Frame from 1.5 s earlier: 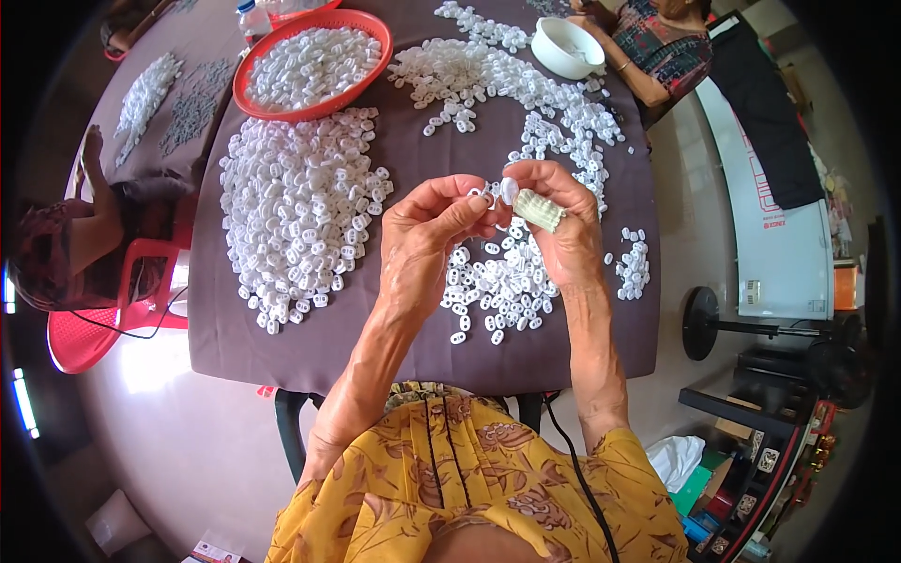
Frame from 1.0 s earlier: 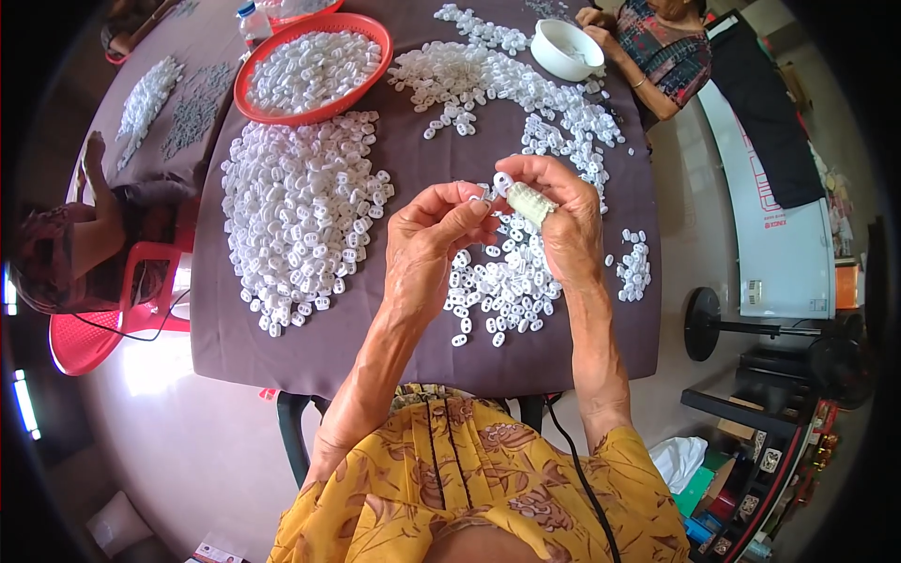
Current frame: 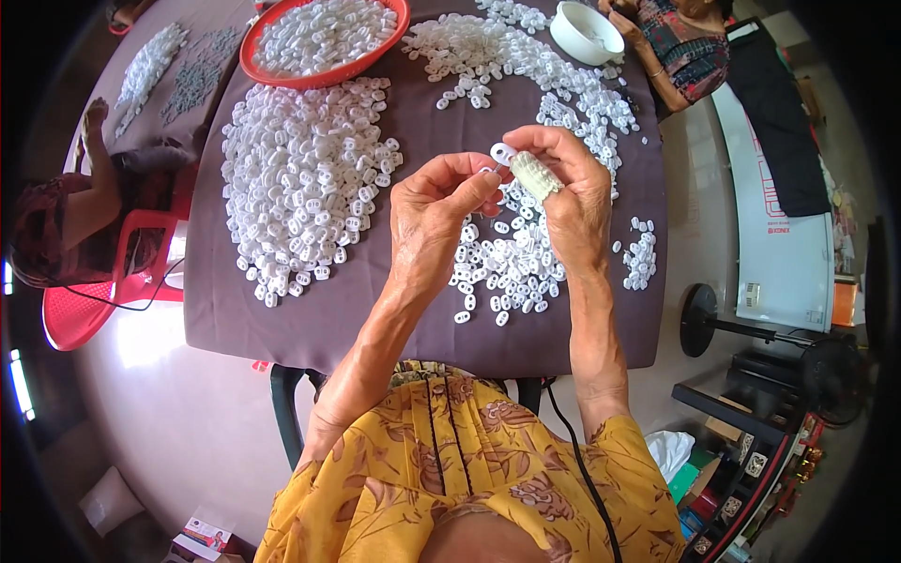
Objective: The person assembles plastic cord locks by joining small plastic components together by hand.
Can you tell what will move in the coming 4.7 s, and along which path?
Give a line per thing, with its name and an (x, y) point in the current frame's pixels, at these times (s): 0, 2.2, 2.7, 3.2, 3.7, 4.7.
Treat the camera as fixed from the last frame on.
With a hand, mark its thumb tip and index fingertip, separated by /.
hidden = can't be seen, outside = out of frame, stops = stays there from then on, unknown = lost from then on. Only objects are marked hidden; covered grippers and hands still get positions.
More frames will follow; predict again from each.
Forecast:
white plastic cord lock housing: (501, 153) (496, 173) (498, 181) (502, 189) (503, 190) (507, 196)
left hand: (492, 176)/(494, 168) (494, 183)/(491, 171) (479, 169)/(488, 181) (486, 170)/(497, 186) (483, 169)/(496, 191) (496, 185)/(502, 196)
right hand: (522, 163)/(509, 142) (521, 187)/(504, 164) (514, 203)/(503, 164) (515, 204)/(502, 169) (513, 206)/(505, 169) (529, 213)/(510, 176)

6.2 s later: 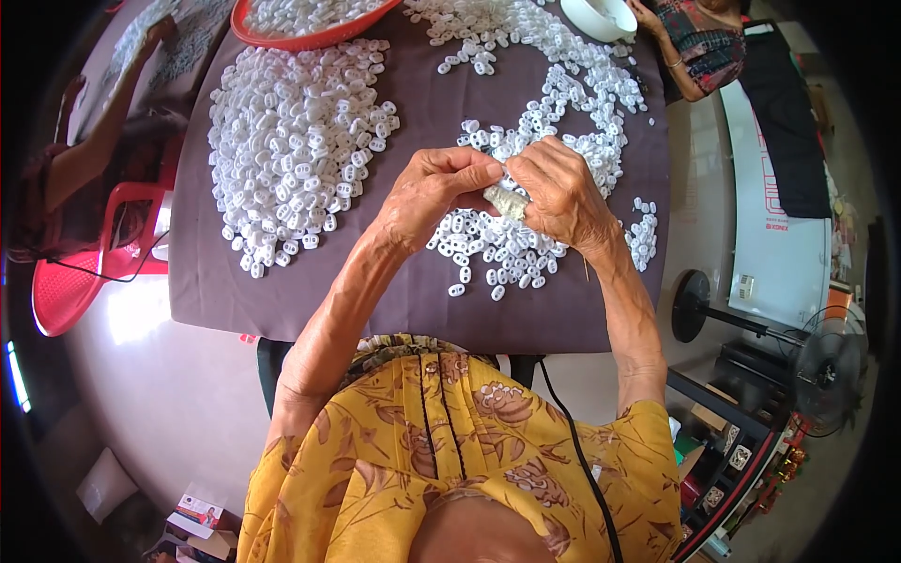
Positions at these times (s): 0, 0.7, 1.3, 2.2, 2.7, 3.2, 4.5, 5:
white plastic cord lock housing: (505, 176) (475, 157) hidden hidden hidden hidden hidden hidden
left hand: (497, 164)/(501, 178) (457, 144)/(466, 154) (287, 135)/(278, 126) (472, 196)/(463, 188) (477, 194)/(478, 206) (454, 137)/(448, 132) (497, 165)/(496, 153) (504, 173)/(503, 159)
right hand: (514, 188)/(520, 177) (513, 174)/(521, 159) (523, 201)/(510, 195) (502, 185)/(497, 180) (495, 210)/(491, 196) (507, 197)/(502, 189) (557, 187)/(535, 159) (548, 186)/(535, 165)

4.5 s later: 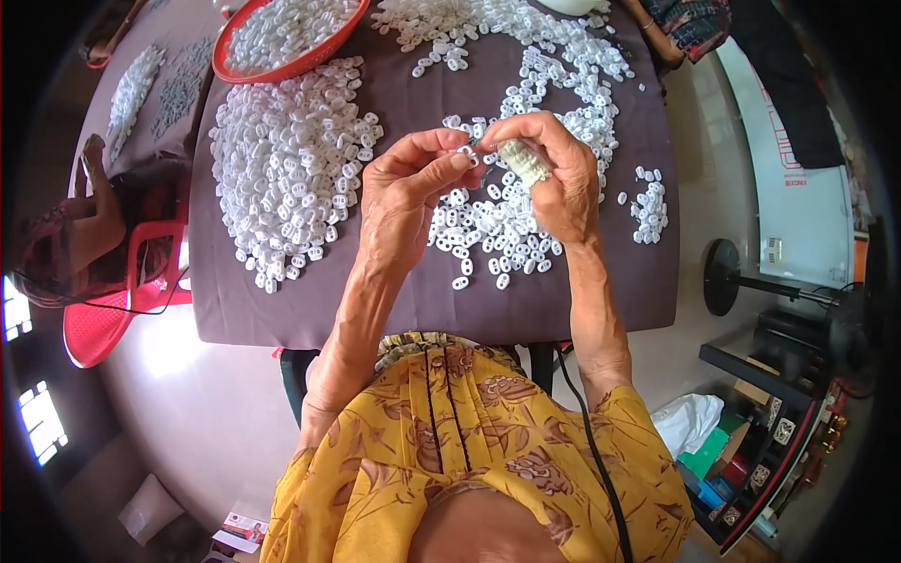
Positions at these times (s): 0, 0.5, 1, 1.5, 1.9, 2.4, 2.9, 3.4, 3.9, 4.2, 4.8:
white plastic cord lock plunger: (467, 155) (473, 158) (475, 160) (476, 162) (465, 156) (459, 151) (459, 156) (449, 146) (447, 148) (445, 149) (459, 151)
left hand: (462, 153)/(461, 142) (466, 159)/(465, 146) (467, 161)/(467, 147) (470, 164)/(467, 149) (464, 159)/(460, 147) (453, 152)/(451, 140) (457, 159)/(462, 156) (447, 146)/(451, 149) (441, 148)/(445, 151) (440, 147)/(445, 151) (452, 150)/(461, 148)
right hand: (532, 164)/(500, 140) (520, 164)/(497, 145) (520, 167)/(497, 148) (518, 171)/(496, 152) (499, 166)/(480, 150) (476, 164)/(476, 158) (483, 161)/(478, 152) (510, 142)/(502, 133) (500, 152)/(502, 158) (501, 147)/(493, 143) (516, 153)/(493, 133)

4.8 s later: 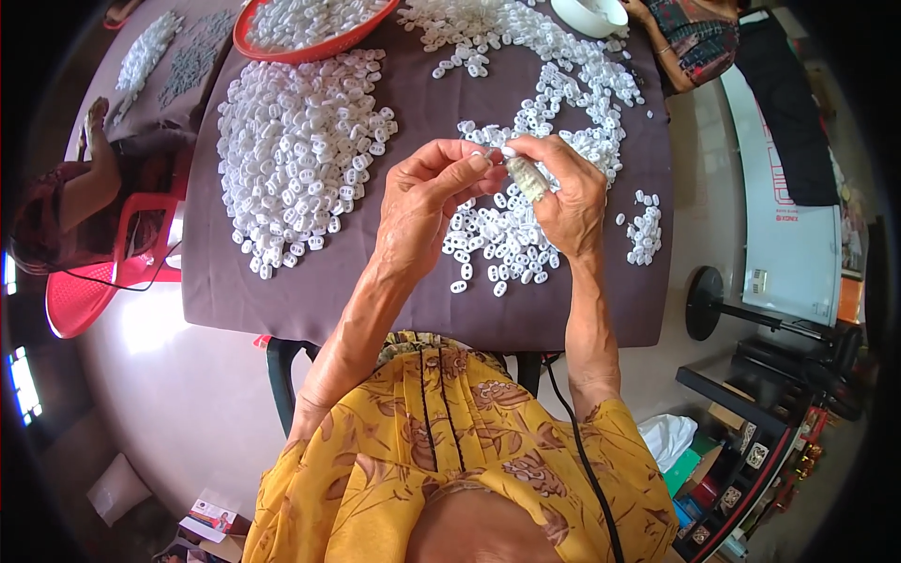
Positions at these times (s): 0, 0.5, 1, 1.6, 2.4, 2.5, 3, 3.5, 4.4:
white plastic cord lock plunger: (481, 156) (475, 155) (476, 154) (473, 149) (461, 143) (460, 143) (461, 142) hidden hidden
white plastic cord lock housing: (508, 152) (493, 154) (506, 144) (490, 131) (474, 126) (474, 125) (472, 131) (471, 137) (478, 151)
left hand: (476, 154)/(483, 154) (469, 154)/(475, 153) (474, 153)/(478, 155) (475, 151)/(479, 153) (460, 143)/(468, 145) (460, 144)/(468, 145) (464, 145)/(469, 141) (460, 142)/(469, 143) (455, 135)/(469, 152)
right hand: (533, 166)/(515, 143) (514, 166)/(504, 143) (519, 157)/(513, 143) (509, 137)/(501, 122) (496, 138)/(487, 114) (495, 137)/(488, 115) (490, 140)/(486, 119) (490, 151)/(482, 127) (499, 175)/(481, 134)

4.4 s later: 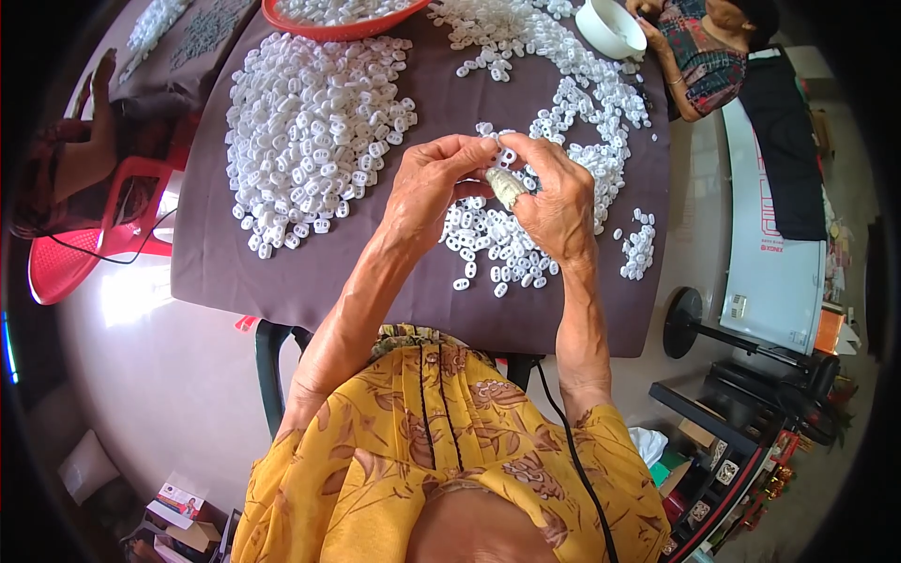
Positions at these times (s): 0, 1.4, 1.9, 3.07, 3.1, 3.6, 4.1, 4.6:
white plastic cord lock housing: (505, 153) (520, 171) (515, 174) hidden hidden hidden hidden hidden
left hand: (486, 135)/(495, 154) (505, 156)/(508, 170) (502, 156)/(504, 174) (494, 226)/(494, 235) (491, 223)/(491, 231) (319, 138)/(317, 137) (385, 147)/(381, 141) (486, 180)/(488, 190)
right hand: (520, 180)/(512, 138) (530, 186)/(522, 153) (528, 187)/(517, 162) (505, 246)/(512, 239) (507, 241)/(510, 233) (525, 171)/(516, 170) (510, 175)/(508, 172) (511, 193)/(503, 183)

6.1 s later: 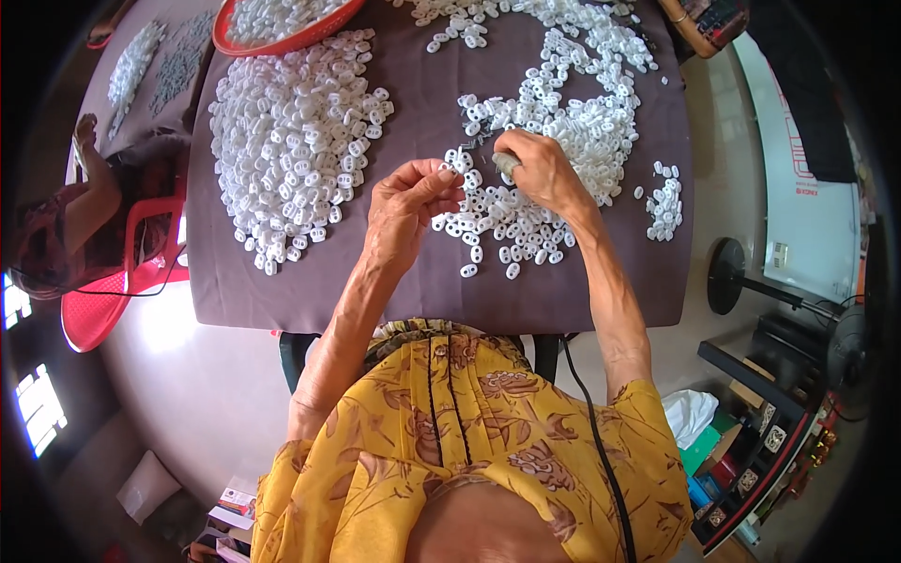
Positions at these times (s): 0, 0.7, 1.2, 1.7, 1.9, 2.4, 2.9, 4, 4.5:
white plastic cord lock plunger: (448, 170) (482, 166) (482, 171) (479, 168) (479, 161) (474, 145) (472, 143) (465, 132) (470, 135)
left hand: (444, 171)/(448, 171) (482, 172)/(484, 167) (484, 179)/(487, 172) (482, 174)/(485, 168) (482, 168)/(484, 162) (476, 154)/(480, 147) (473, 154)/(475, 145) (466, 139)/(467, 137) (468, 141)/(469, 138)
right hand: (508, 157)/(506, 152) (516, 161)/(500, 144) (504, 170)/(491, 145) (501, 166)/(487, 141) (505, 156)/(488, 135) (511, 131)/(490, 108) (503, 129)/(487, 107) (511, 126)/(480, 100) (497, 132)/(485, 121)

